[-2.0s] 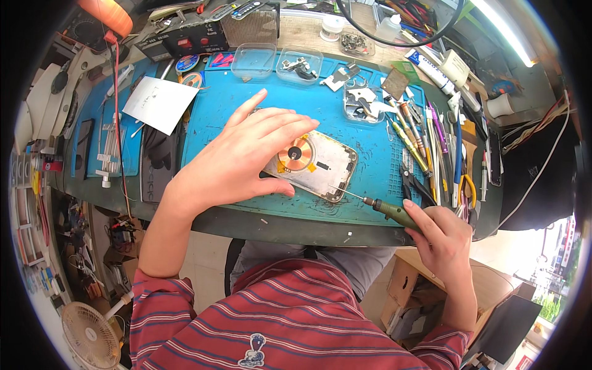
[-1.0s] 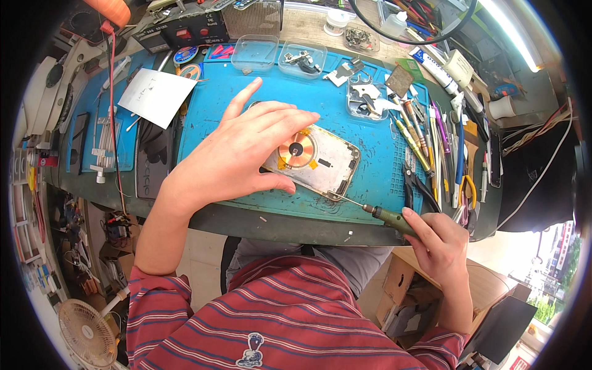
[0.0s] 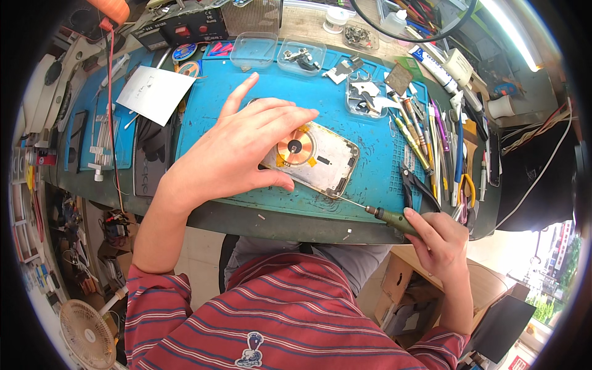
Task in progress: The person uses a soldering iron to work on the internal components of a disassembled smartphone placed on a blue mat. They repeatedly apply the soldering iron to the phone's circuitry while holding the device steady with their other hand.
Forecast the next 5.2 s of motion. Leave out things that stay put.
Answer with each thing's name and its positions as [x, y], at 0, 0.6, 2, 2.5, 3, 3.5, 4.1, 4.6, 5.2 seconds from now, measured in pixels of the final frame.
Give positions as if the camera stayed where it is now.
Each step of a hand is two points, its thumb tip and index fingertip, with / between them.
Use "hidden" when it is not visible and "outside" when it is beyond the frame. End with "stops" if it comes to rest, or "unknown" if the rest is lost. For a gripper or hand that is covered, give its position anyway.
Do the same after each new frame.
disassembled smartphone with copper coil: [299, 151] [299, 151] [299, 151] [298, 151] [298, 151] [298, 152] [294, 155] [295, 155] [285, 158]
green pen-style tool with metal tip: [394, 219] [392, 219] [388, 218] [384, 216] [383, 219] [379, 216] [379, 212] [387, 209] [434, 198]
left hand: [284, 190]/[316, 115] [285, 190]/[317, 114] [285, 187]/[316, 114] [285, 184]/[321, 114] [284, 184]/[320, 114] [283, 181]/[318, 112] [285, 186]/[302, 117] [281, 181]/[291, 116] [287, 168]/[257, 132]
right hand: [409, 237]/[405, 210] [407, 236]/[404, 209] [402, 235]/[399, 208] [402, 236]/[396, 209] [399, 237]/[394, 209] [396, 234]/[389, 206] [397, 231]/[391, 201] [406, 224]/[405, 193] [447, 215]/[460, 189]

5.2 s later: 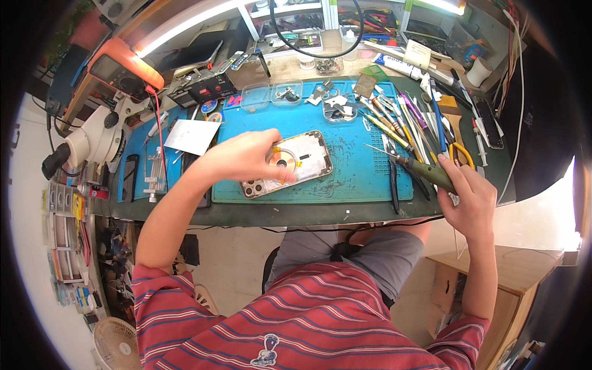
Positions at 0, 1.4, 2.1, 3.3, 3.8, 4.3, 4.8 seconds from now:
green pen-style tool with metal tip: [425, 171] [409, 181] [332, 248] [342, 182] [337, 182] [331, 181] [328, 182]
left hand: [293, 175]/[270, 155] [291, 207]/[306, 197] [250, 241]/[248, 239] [295, 208]/[256, 148] [289, 210]/[251, 151] unknown
right hand: [446, 186]/[441, 153] [425, 198]/[419, 166] [362, 256]/[336, 231] [366, 207]/[347, 174] [359, 206]/[338, 175] [357, 204]/[332, 173] [353, 204]/[328, 173]

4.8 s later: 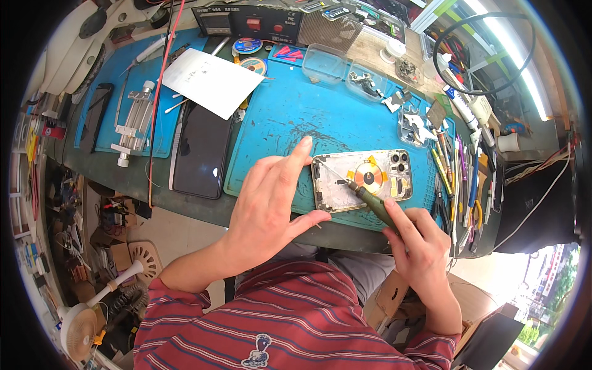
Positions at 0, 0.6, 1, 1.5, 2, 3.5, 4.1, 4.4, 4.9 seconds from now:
green pen-style tool with metal tip: [374, 203] [370, 206] [369, 206] [373, 206] [369, 207] [391, 206] [385, 212] [381, 241] [378, 254]
left hand: [321, 217]/[310, 137] [323, 217]/[308, 134] [297, 189]/[303, 153] [298, 186]/[302, 150] [298, 186]/[301, 148] [291, 231]/[285, 220] [307, 198]/[308, 173] [289, 231]/[297, 228] [276, 237]/[279, 238]
right hand: [388, 231]/[386, 199] [386, 235]/[384, 203] [385, 234]/[382, 205] [385, 235]/[384, 205] [383, 236]/[382, 205] [405, 229]/[404, 202] [400, 234]/[397, 208] [409, 249]/[389, 239] [404, 256]/[391, 258]

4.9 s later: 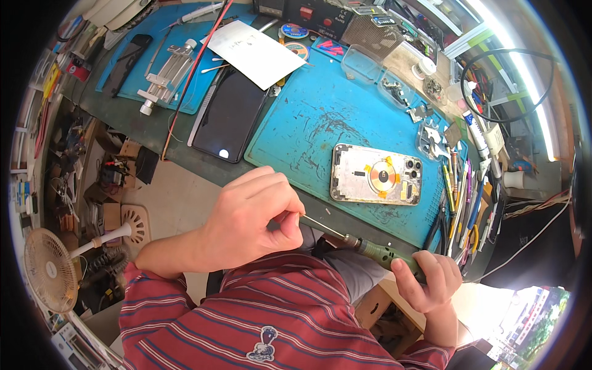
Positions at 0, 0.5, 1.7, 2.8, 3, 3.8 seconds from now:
green pen-style tool with metal tip: [378, 253] [402, 238] [413, 220] [394, 196] [394, 195] [389, 205]
left hand: [286, 214]/[290, 213] [256, 190]/[255, 190] [254, 246]/[251, 239] [335, 205]/[327, 125] stops
right hand: [402, 261]/[392, 257] [411, 255]/[413, 235] [414, 241]/[429, 214] [403, 223]/[406, 189] [404, 221]/[406, 187] [401, 231]/[403, 200]

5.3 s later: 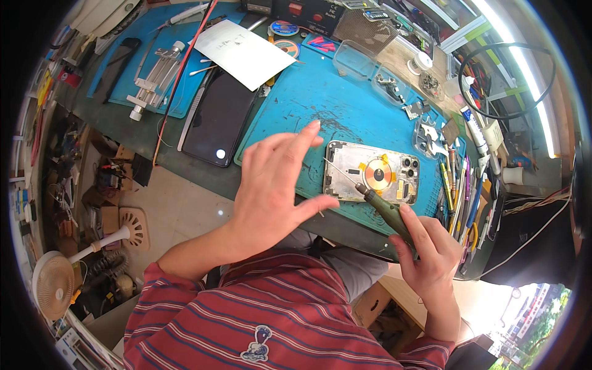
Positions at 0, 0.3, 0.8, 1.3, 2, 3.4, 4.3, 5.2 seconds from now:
green pen-style tool with metal tip: [385, 209] [387, 237] [373, 267] [392, 198] [389, 196] [382, 206] [383, 210] [378, 222]
left hand: [329, 197]/[318, 125] [305, 199]/[315, 192] [278, 212]/[283, 211] [301, 218]/[291, 212] [324, 207]/[323, 124] [326, 203]/[324, 121] unknown
right hand: [395, 239]/[401, 207] [397, 256]/[401, 230] [406, 280]/[390, 271] [403, 224]/[407, 195] [402, 221]/[404, 192] [394, 237]/[395, 206] [395, 239]/[398, 210] [388, 250]/[393, 221]

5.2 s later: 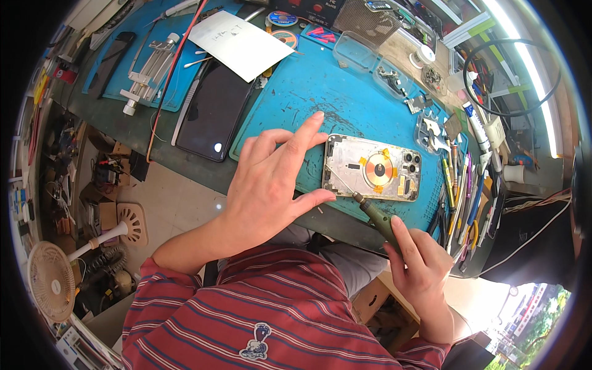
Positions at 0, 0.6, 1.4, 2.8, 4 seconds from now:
disassembled smartphone with copper coil: hidden [372, 168] [372, 168] [372, 168] [402, 169]
green pen-style tool with metal tip: [378, 218] [375, 220] [382, 216] hidden [477, 186]

